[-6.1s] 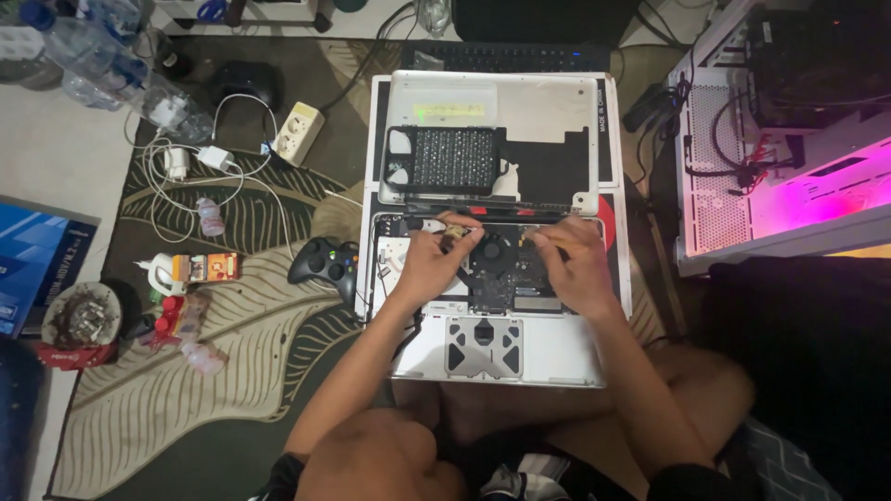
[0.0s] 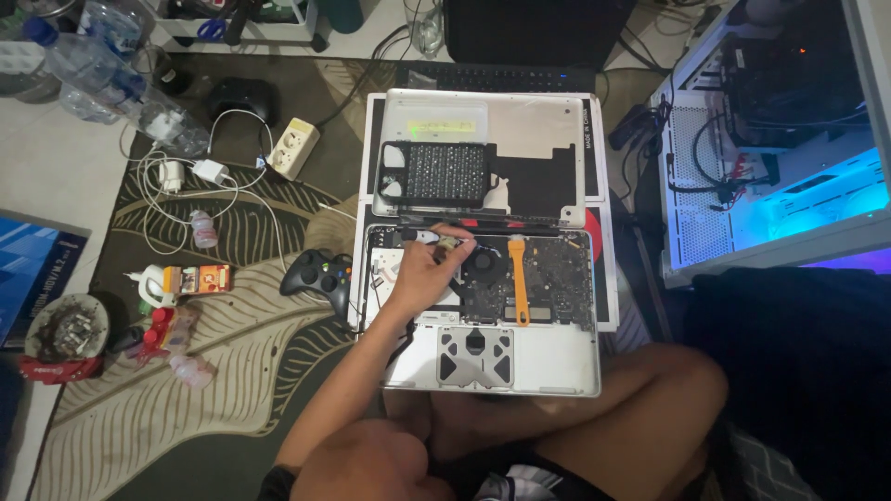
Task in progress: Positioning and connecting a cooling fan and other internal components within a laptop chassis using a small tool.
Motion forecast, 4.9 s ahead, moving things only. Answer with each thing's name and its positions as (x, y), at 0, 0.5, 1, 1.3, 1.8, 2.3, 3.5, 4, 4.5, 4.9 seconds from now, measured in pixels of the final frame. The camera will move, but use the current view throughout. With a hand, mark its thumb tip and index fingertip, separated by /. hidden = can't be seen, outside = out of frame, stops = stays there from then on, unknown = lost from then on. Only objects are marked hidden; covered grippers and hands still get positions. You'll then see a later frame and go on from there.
small orange-handled brush: (519, 280) (519, 280) (519, 280) (519, 280) (530, 273) (523, 290) (512, 258) (503, 277) (494, 292) (496, 291)

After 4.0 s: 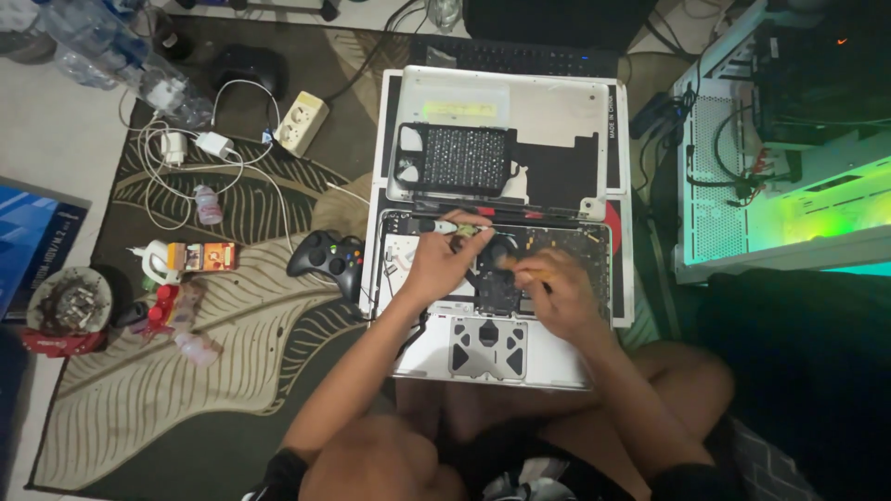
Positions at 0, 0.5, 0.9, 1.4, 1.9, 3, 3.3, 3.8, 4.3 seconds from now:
small orange-handled brush: (526, 271) (516, 288) (520, 286) (540, 266) (546, 270) (559, 265) (560, 271) (565, 265) (562, 258)
right hand: (522, 272)/(516, 272) (509, 285)/(502, 287) (514, 282)/(510, 288) (526, 268)/(526, 274) (536, 265)/(544, 278) (546, 259)/(547, 269) (551, 257)/(555, 272) (554, 254)/(554, 267) (557, 252)/(556, 263)

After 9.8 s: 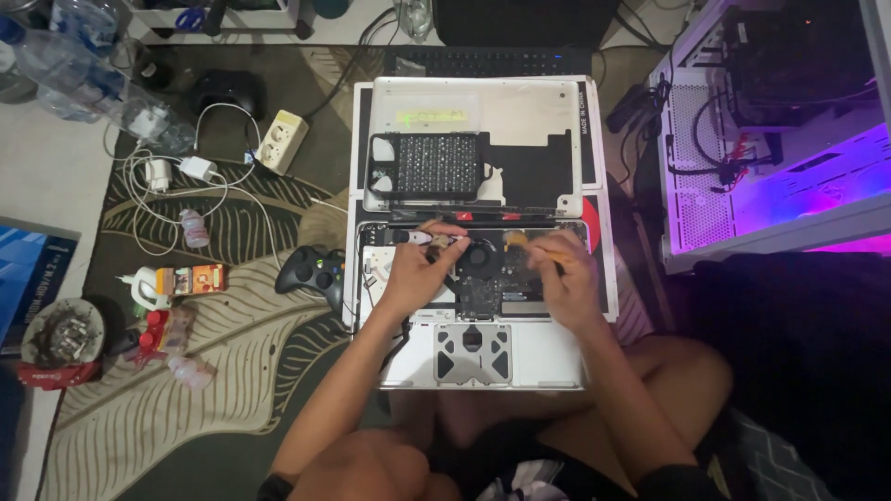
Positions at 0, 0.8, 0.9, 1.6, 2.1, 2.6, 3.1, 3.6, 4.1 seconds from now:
small orange-handled brush: (537, 248) (540, 256) (547, 248) (537, 242) (545, 241) (546, 240) (550, 240) stops

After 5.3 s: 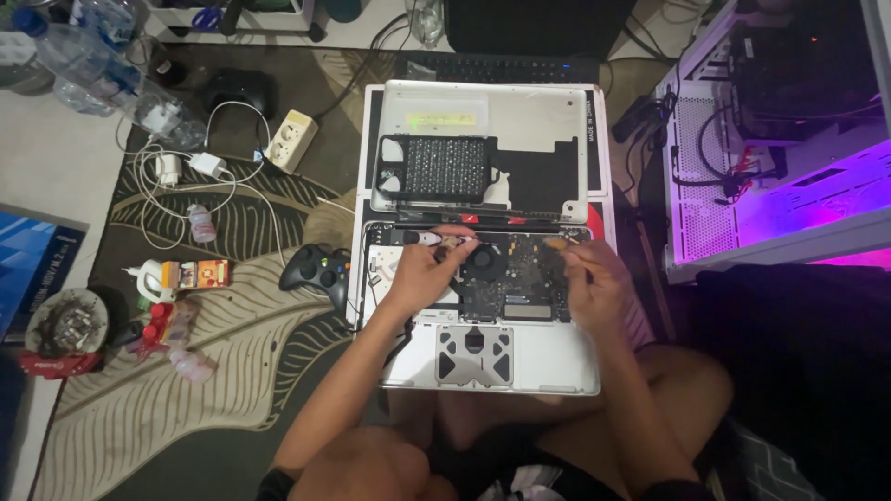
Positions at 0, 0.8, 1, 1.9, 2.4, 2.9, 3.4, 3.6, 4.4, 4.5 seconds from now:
small orange-handled brush: (572, 252) (586, 255) (595, 252) (590, 263) (591, 256) stops
right hand: (566, 253)/(560, 260) (588, 243)/(582, 260) (602, 238)/(587, 256) (604, 244)/(593, 258) (597, 241)/(585, 258) (594, 240)/(581, 259) (586, 240)/(575, 252) (587, 242)/(579, 257) stops

